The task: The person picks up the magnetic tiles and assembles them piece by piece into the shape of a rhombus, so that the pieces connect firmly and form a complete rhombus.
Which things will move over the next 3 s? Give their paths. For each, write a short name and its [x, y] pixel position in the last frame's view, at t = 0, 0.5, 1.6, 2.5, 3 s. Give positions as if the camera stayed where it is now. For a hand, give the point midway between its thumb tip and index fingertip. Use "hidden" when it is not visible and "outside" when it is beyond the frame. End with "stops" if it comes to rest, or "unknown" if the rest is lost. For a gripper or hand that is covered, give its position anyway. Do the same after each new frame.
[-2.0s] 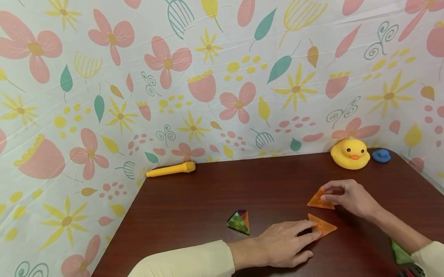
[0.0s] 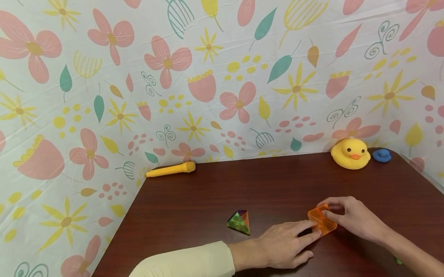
right hand: [328, 211] [327, 211] [349, 201] [385, 224] [398, 239]

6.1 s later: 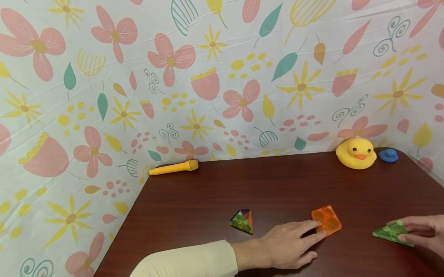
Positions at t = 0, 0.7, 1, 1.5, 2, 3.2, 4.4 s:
green triangular magnetic tile: hidden [379, 235] [370, 234] [353, 233] [336, 233] [330, 230] [329, 228]

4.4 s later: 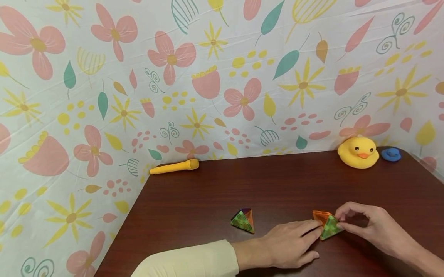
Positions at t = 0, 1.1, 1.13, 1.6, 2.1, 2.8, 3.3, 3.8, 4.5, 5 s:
right hand: [344, 221] [348, 228] [348, 228] [349, 227] [350, 229] [349, 229] [342, 228] stops

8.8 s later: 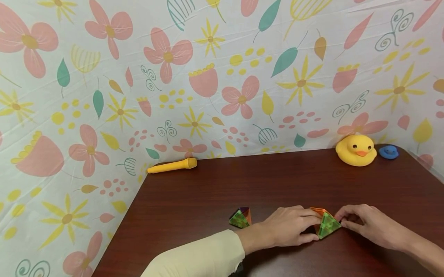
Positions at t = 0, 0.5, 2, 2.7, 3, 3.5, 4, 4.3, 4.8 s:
orange triangular magnetic tile: [318, 226] [317, 225] [317, 223] [317, 223] [317, 223] [316, 222] [316, 222] [314, 221] [309, 219]
green triangular magnetic tile: [329, 225] [328, 225] [329, 226] [329, 225] [329, 225] [328, 224] [328, 225] [325, 224] [320, 223]
left hand: [329, 232] [328, 230] [286, 207] [245, 202] [246, 213] [248, 216] [250, 217] stops
right hand: [345, 223] [344, 223] [333, 222] [325, 223] [323, 224] [322, 224] [322, 222] [321, 222] [318, 222]

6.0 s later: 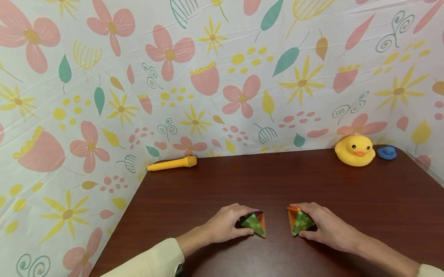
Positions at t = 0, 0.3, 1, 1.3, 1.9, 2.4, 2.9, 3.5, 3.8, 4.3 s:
orange triangular magnetic tile: [295, 209] [290, 210] [283, 213] [280, 213] stops
orange triangular magnetic tile: [292, 219] [287, 221] [280, 223] stops
green triangular magnetic tile: [302, 222] [297, 224] [290, 226] stops
green, purple and orange magnetic tile pyramid: [255, 223] [258, 223] [262, 224] stops
left hand: [264, 222] [267, 222] [272, 222] [274, 223] [274, 223] [273, 223] [277, 223] [279, 225] [276, 223] [271, 223]
right hand: [301, 222] [295, 224] [288, 226] [286, 226] [286, 225] [283, 223] [278, 222] [279, 224] [283, 225] [292, 227]

